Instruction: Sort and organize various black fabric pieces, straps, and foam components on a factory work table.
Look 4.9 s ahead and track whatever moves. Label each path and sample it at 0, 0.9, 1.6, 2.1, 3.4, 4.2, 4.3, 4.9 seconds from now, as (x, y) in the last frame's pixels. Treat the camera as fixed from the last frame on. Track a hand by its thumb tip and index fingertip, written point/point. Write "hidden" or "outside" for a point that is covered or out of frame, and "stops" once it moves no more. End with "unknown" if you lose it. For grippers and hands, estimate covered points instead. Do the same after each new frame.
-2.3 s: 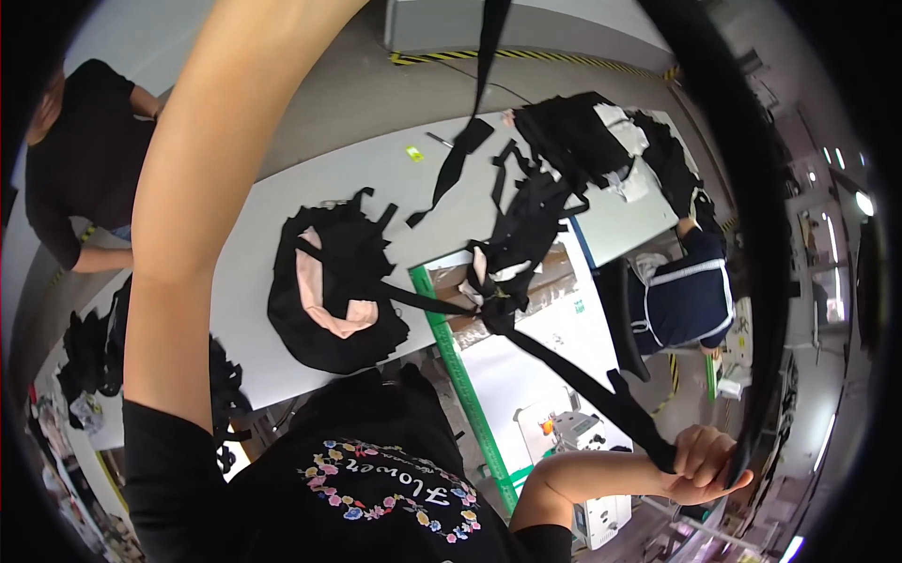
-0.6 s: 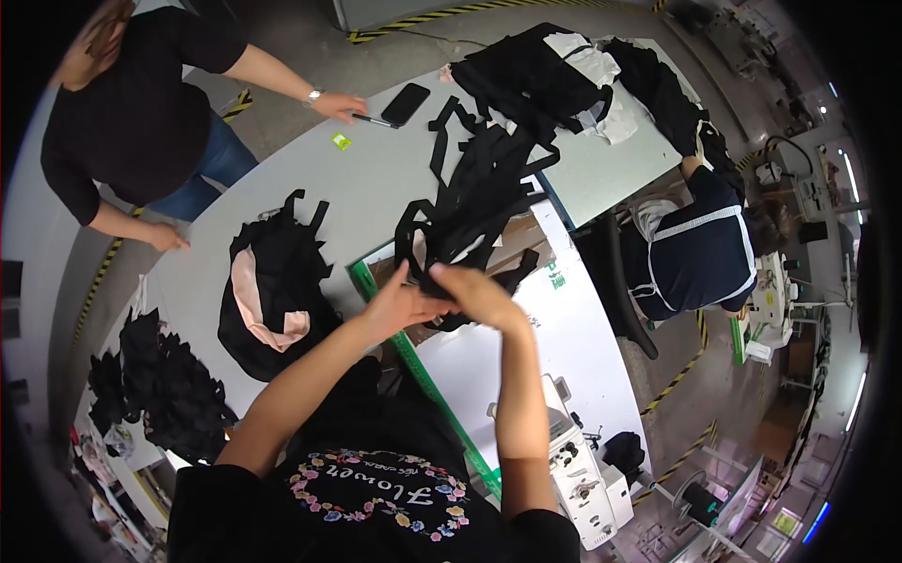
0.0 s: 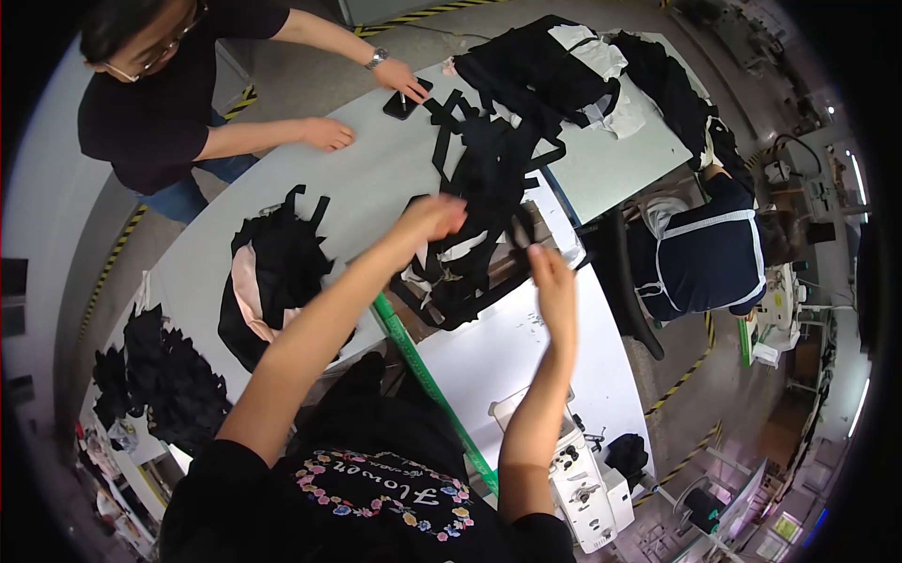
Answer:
loose long black straps: (500, 281) (474, 291) (148, 426) (77, 380) (63, 477) (82, 484) (91, 443) (87, 374)
left hand: (454, 205)/(462, 211) (422, 266)/(439, 277) (68, 408)/(66, 405) unknown
right hand: (535, 248)/(532, 272) (503, 260)/(492, 271) (266, 432)/(282, 419) (372, 252)/(370, 247) (190, 369)/(167, 336) (83, 324)/(107, 319) (116, 363)/(139, 355) (109, 301)/(115, 302)

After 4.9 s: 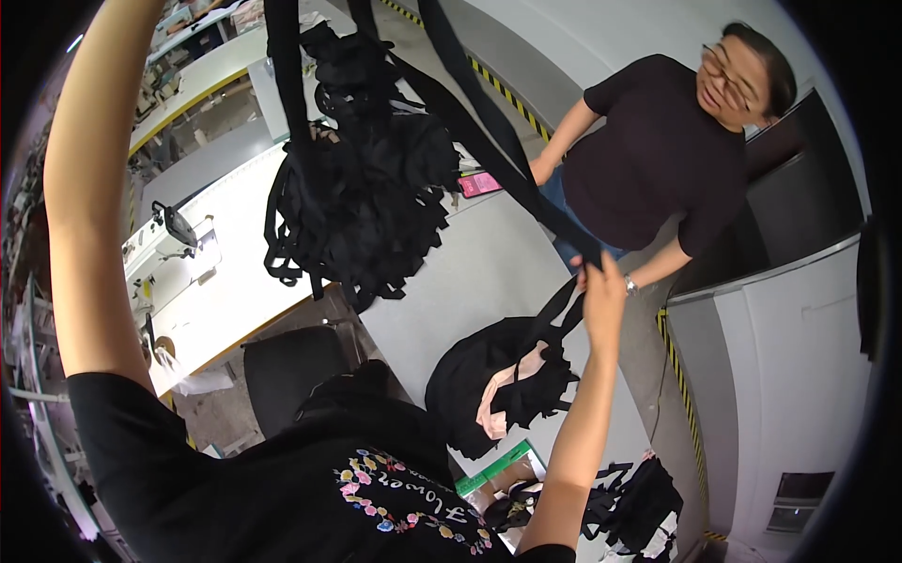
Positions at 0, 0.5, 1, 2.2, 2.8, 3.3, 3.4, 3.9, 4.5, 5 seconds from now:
loose long black straps: (472, 127) (364, 111) (457, 242) (490, 287) (487, 304) (424, 297) (391, 318) (352, 405) (280, 180) (225, 241)
large black strap bundle with tan tie: (341, 225) (341, 225) (341, 225) (341, 225) (341, 225) (341, 225) (341, 225) (341, 225) (341, 225) (327, 207)
right hand: (589, 263)/(580, 263) (538, 263)/(546, 242) (481, 217)/(487, 210) (481, 302)/(482, 308) (563, 416)/(562, 408) (528, 385)/(526, 369) (481, 339)/(483, 318) (416, 280)/(411, 274) (432, 267)/(428, 269) (376, 207)/(380, 204)

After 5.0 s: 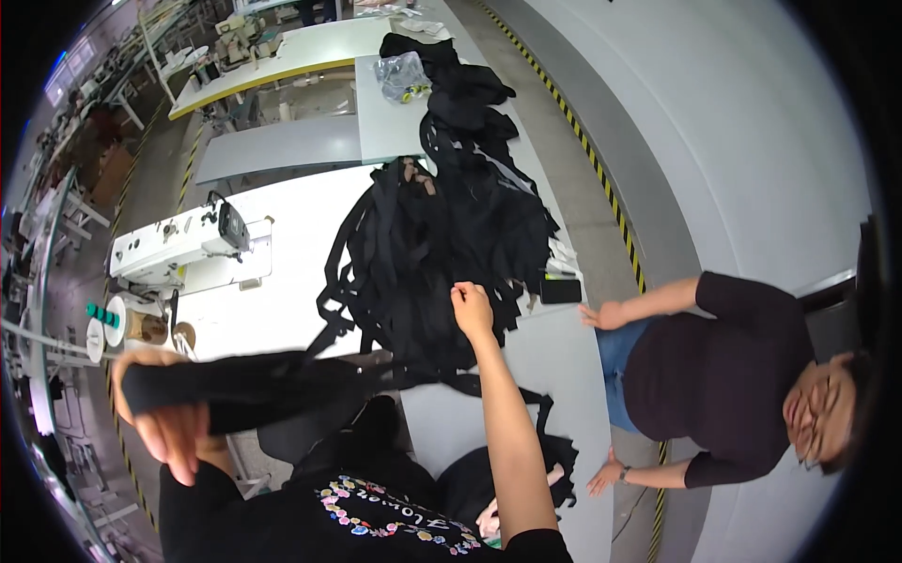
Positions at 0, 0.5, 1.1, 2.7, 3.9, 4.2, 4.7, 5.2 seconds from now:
loose long black straps: (303, 383) (331, 335) (351, 327) (542, 319) (499, 392) stops
large black strap bundle with tan tie: (402, 267) (384, 265) (357, 259) (360, 284) stops
left hand: (136, 423)/(159, 460) (187, 355)/(213, 372) (188, 354)/(204, 358) (678, 216)/(681, 233) (474, 466)/(458, 453) (473, 456)/(454, 445) (475, 461)/(455, 446) (476, 463)/(456, 447)
right hand: (454, 289)/(458, 285) (352, 238)/(367, 205) (391, 248)/(411, 236) (535, 392)/(571, 385) (449, 512)/(447, 505) stops

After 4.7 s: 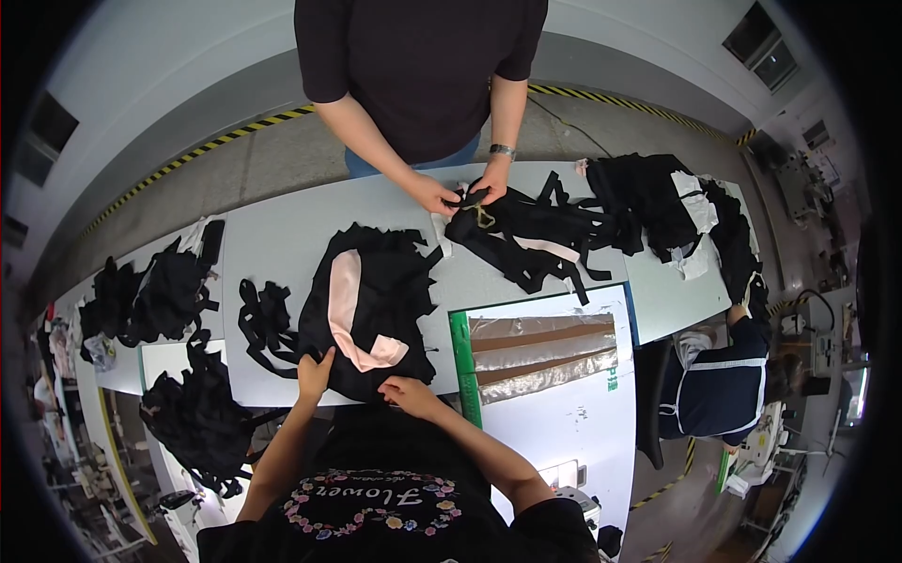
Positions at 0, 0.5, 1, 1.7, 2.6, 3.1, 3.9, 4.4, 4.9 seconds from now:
left hand: (333, 349)/(319, 366) (333, 349)/(319, 365) (334, 349)/(320, 364) (328, 350)/(318, 365) (324, 349)/(310, 362) (318, 350)/(304, 366) (316, 349)/(300, 367) stops
right hand: (384, 389)/(382, 390) (385, 389)/(383, 391) (387, 390)/(385, 393) (384, 388)/(382, 392) (508, 312)/(500, 311) (570, 269)/(577, 257) (554, 284)/(558, 271) (532, 290)/(533, 278) (592, 271)/(593, 265)

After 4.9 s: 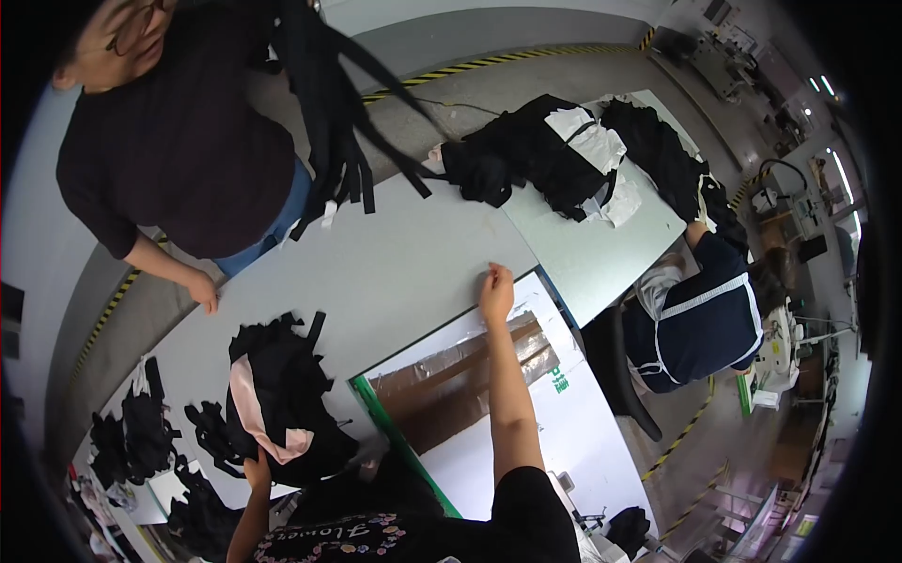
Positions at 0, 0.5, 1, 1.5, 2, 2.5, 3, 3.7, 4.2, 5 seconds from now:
loose long black straps: (213, 431) (213, 431) (213, 431) (213, 431) (213, 431) (211, 437) (194, 474) (212, 447) stops
small black fabric bundle with pink tie: (475, 172) (461, 184) (474, 280) (474, 326) (474, 330) (456, 368) outside (172, 459) (196, 466) (202, 473)
left hand: (260, 445)/(257, 461) (258, 452)/(255, 470) (256, 450)/(256, 469) (259, 444)/(258, 460) (262, 442)/(262, 458) (201, 455)/(218, 455) (120, 532)/(128, 537) (142, 482)/(150, 477) (208, 478)/(222, 493) (212, 485)/(228, 492)
right hand: (493, 273)/(492, 266) (444, 178)/(456, 162) (490, 290)/(498, 279) (459, 298)/(464, 289) (475, 314)/(488, 305) (531, 359)/(540, 316) outside/(158, 549) (143, 463)/(135, 444) (205, 480)/(200, 469) (219, 481)/(220, 475)

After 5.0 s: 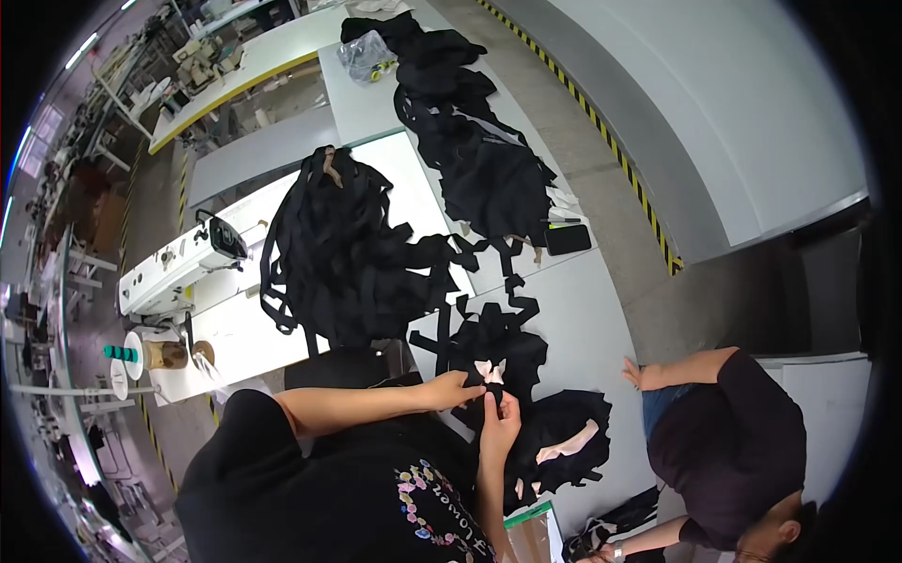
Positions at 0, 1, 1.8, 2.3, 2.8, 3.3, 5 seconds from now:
small black fabric bundle with pink tie: (493, 359) (493, 366) (513, 365) (517, 376) (516, 374) (519, 391) (531, 413)
left hand: (488, 390)/(473, 400) (482, 376)/(481, 394) (488, 373)/(486, 386) (483, 370)/(483, 370) (476, 363)/(482, 363) (508, 392)/(513, 383) (519, 434)/(513, 432)
right hand: (490, 395)/(494, 394) (494, 401)/(487, 396) (492, 399)/(484, 395) (505, 400)/(509, 389) (499, 395)/(499, 386) (550, 475)/(547, 468) (591, 534)/(596, 525)

